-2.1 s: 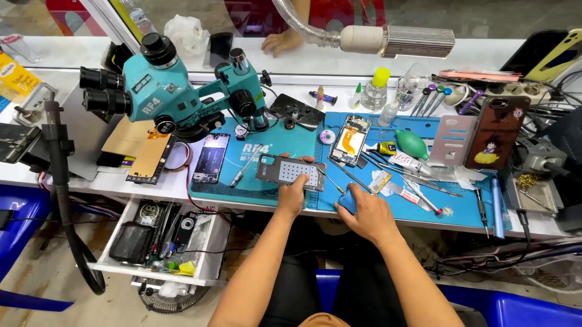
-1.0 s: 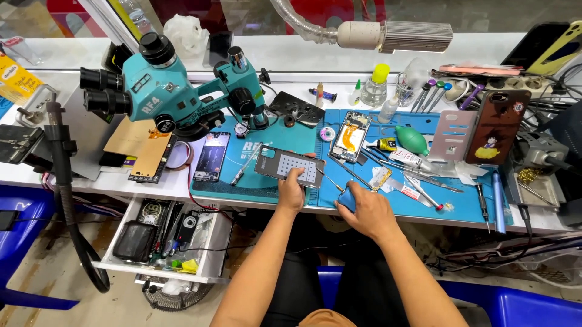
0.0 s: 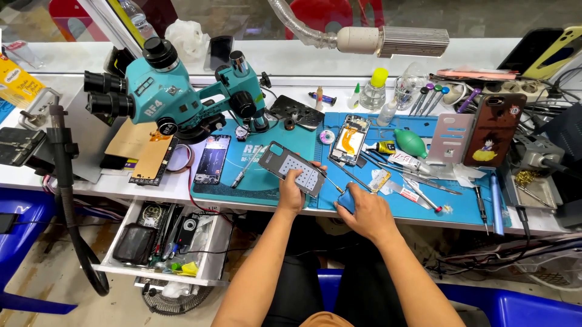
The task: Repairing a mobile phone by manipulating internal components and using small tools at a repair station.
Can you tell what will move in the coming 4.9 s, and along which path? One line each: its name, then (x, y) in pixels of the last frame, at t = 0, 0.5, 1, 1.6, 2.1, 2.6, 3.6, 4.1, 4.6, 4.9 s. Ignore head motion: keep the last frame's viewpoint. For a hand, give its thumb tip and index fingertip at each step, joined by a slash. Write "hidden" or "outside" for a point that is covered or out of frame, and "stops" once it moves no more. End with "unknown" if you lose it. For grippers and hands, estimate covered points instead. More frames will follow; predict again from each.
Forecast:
dark gray phone back cover with dotted patch: (292, 169) (293, 167) (294, 167) (299, 168) (305, 170) (306, 169) (314, 167) (313, 167) (307, 170) (313, 170)
blue corded rotary tool with metal tip: (346, 200) (346, 200) (349, 199) (347, 200) (348, 199) (353, 197) (356, 191) (348, 194) stops
left hand: (303, 167)/(311, 158) (295, 162)/(312, 162) (297, 164)/(310, 161) (301, 166)/(310, 157) (318, 164)/(318, 156) (311, 168)/(305, 165) (321, 162)/(317, 179) (315, 155)/(313, 180) (307, 160)/(307, 180) (313, 161)/(314, 178)
right hand: (336, 208)/(347, 188) (336, 208)/(348, 188) (337, 205)/(350, 187) (336, 207)/(348, 189) (336, 205)/(350, 188) (340, 199)/(355, 183) (341, 196)/(354, 181) (336, 199)/(349, 184) stops

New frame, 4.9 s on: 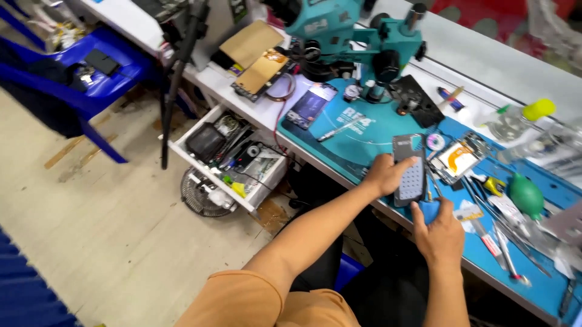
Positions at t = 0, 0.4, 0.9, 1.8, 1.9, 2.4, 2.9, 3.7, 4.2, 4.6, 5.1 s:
dark gray phone back cover with dotted patch: (410, 169) (408, 171) (412, 172) (410, 172) (410, 172) (410, 174) (411, 175) (412, 180) stops
blue corded rotary tool with metal tip: (429, 211) (445, 213) (423, 208) (425, 207) (425, 206) (425, 208) (439, 208) (426, 205) (424, 205) (425, 203) (426, 211)
right hand: (415, 205)/(438, 202) (431, 203)/(450, 205) (410, 203)/(432, 199) (413, 203)/(433, 200) (412, 203)/(433, 200) (412, 202)/(434, 200) (426, 199)/(445, 203) (415, 199)/(437, 196) (412, 199)/(434, 196) (414, 199)/(436, 195) (413, 209)/(435, 204)

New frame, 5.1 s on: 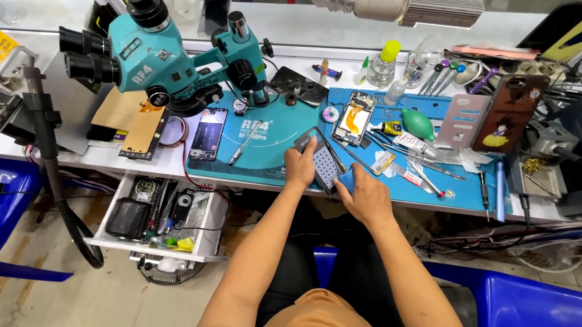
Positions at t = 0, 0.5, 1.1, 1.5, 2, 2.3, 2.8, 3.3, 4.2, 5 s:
dark gray phone back cover with dotted patch: (321, 161) (322, 162) (320, 161) (318, 161) (317, 160) (324, 164) (322, 166) (321, 166) (321, 166) (328, 175)
blue corded rotary tool with metal tip: (347, 179) (352, 178) (344, 179) (343, 179) (344, 179) (356, 174) (341, 173) (341, 173) (341, 173) (372, 166)
left hand: (313, 138)/(312, 164) (315, 137)/(310, 165) (315, 138)/(314, 159) (316, 140)/(318, 154) (316, 138)/(319, 151) (320, 139)/(319, 162) (321, 141)/(316, 166) (321, 142)/(317, 166) (323, 143)/(320, 166) (307, 141)/(328, 146)
right hand: (335, 183)/(352, 168) (340, 179)/(356, 167) (332, 183)/(349, 168) (333, 183)/(349, 168) (333, 181)/(350, 168) (342, 174)/(359, 165) (329, 174)/(346, 163) (328, 174)/(345, 164) (329, 174)/(346, 164) (355, 161)/(370, 148)

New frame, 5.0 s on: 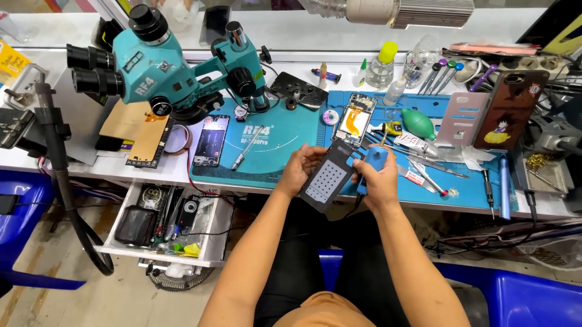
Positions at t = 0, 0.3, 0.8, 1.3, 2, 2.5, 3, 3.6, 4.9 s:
dark gray phone back cover with dotted patch: (329, 176) (339, 147) (303, 154) (295, 152) (299, 154) (296, 155) (298, 154) (295, 154) (301, 154)
blue corded rotary tool with metal tip: (372, 166) (384, 164) (350, 171) (354, 179) (349, 179) (350, 180) (349, 179) (355, 176) (350, 178)
left hand: (306, 144)/(328, 148) (321, 149)/(320, 129) (316, 147)/(308, 154) (313, 149)/(327, 147) (314, 153)/(328, 151) (310, 150)/(325, 147) (313, 152)/(326, 150) (310, 151)/(326, 149) (328, 147)/(327, 144)
right hand: (355, 162)/(370, 148) (374, 150)/(386, 145) (331, 172)/(349, 159) (342, 179)/(358, 168) (336, 181)/(354, 168) (338, 179)/(355, 168) (336, 179)/(354, 168) (342, 174)/(360, 166) (337, 177)/(355, 167)

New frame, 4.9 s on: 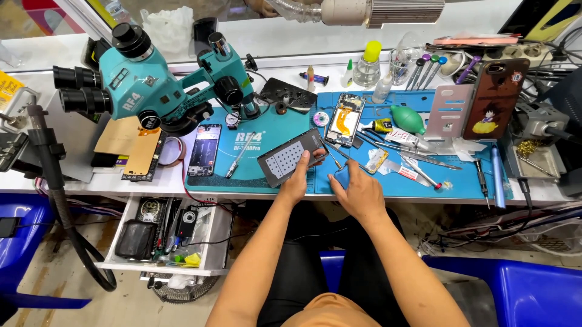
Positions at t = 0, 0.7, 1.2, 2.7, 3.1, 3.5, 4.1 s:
dark gray phone back cover with dotted patch: (292, 157) (292, 158) (297, 158) (287, 155) (285, 142) (290, 142) (295, 142)
left hand: (318, 148)/(317, 146) (318, 148)/(318, 146) (324, 154)/(321, 149) (302, 152)/(311, 140) (306, 147)/(311, 137) (310, 145)/(316, 142) (318, 149)/(319, 157)

